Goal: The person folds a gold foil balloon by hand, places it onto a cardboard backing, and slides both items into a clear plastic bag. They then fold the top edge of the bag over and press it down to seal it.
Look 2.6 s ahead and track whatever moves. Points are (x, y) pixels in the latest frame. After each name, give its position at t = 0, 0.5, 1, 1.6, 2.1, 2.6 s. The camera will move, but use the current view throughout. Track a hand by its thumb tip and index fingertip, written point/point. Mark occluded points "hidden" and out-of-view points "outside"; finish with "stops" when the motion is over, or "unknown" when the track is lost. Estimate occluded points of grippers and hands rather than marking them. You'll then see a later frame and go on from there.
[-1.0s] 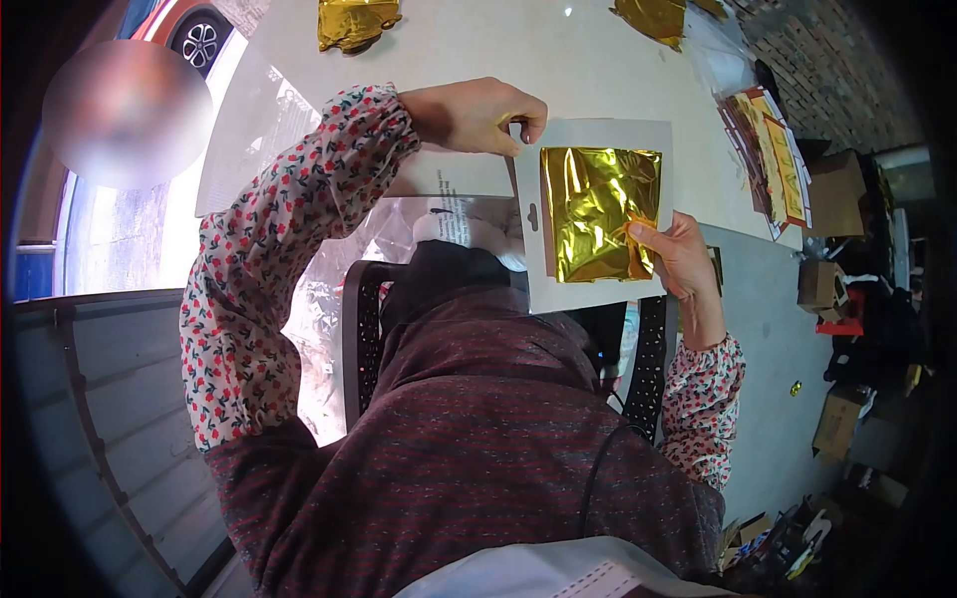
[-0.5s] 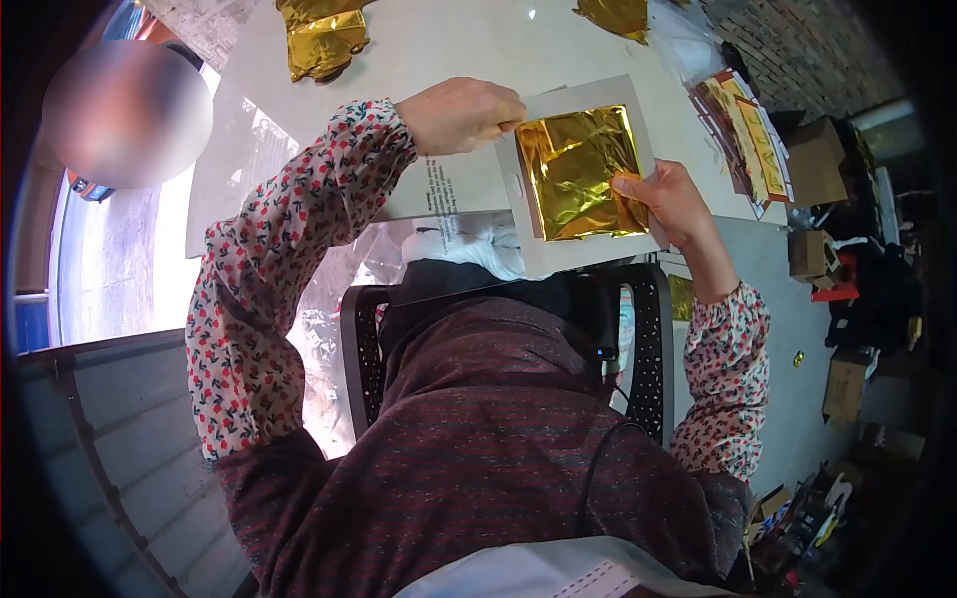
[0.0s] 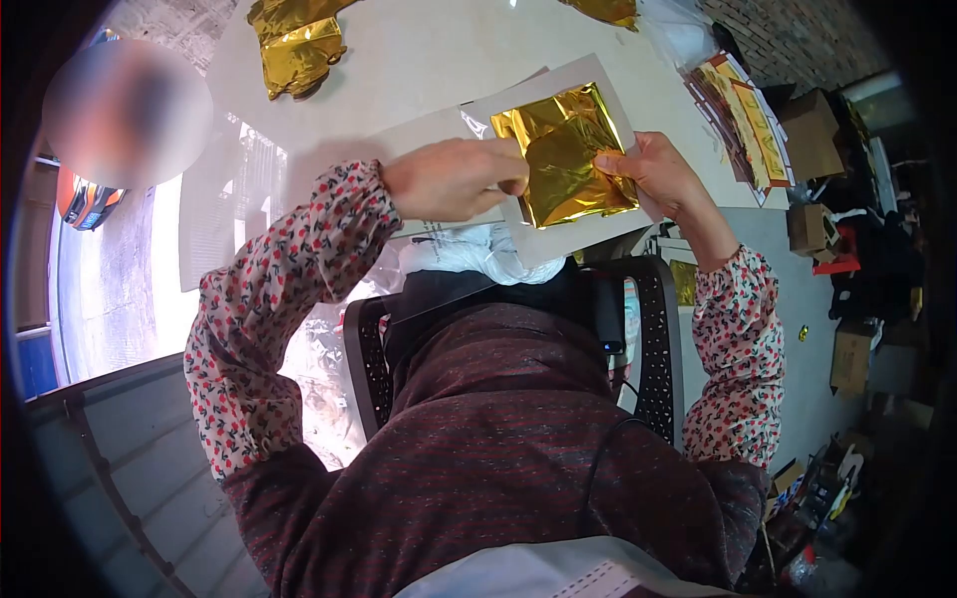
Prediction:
folded gold foil balloon: (565, 155) (563, 156) (556, 149) (553, 199) stops
white cardboard backing: (561, 160) (557, 159) (550, 152) (547, 201) (535, 194) (522, 194)
clear plastic bag: (431, 187) (438, 184) (428, 166) (437, 174) stops
left hand: (499, 195)/(508, 188) (507, 214)/(528, 220) (514, 195)/(533, 182) (505, 234)/(531, 129) (530, 248)/(560, 147) (542, 250)/(563, 140)
right hand: (595, 160)/(593, 153) (593, 160)/(591, 149) (585, 158)/(582, 150) (582, 215)/(576, 204) (572, 211)/(565, 199) (558, 213)/(552, 199)

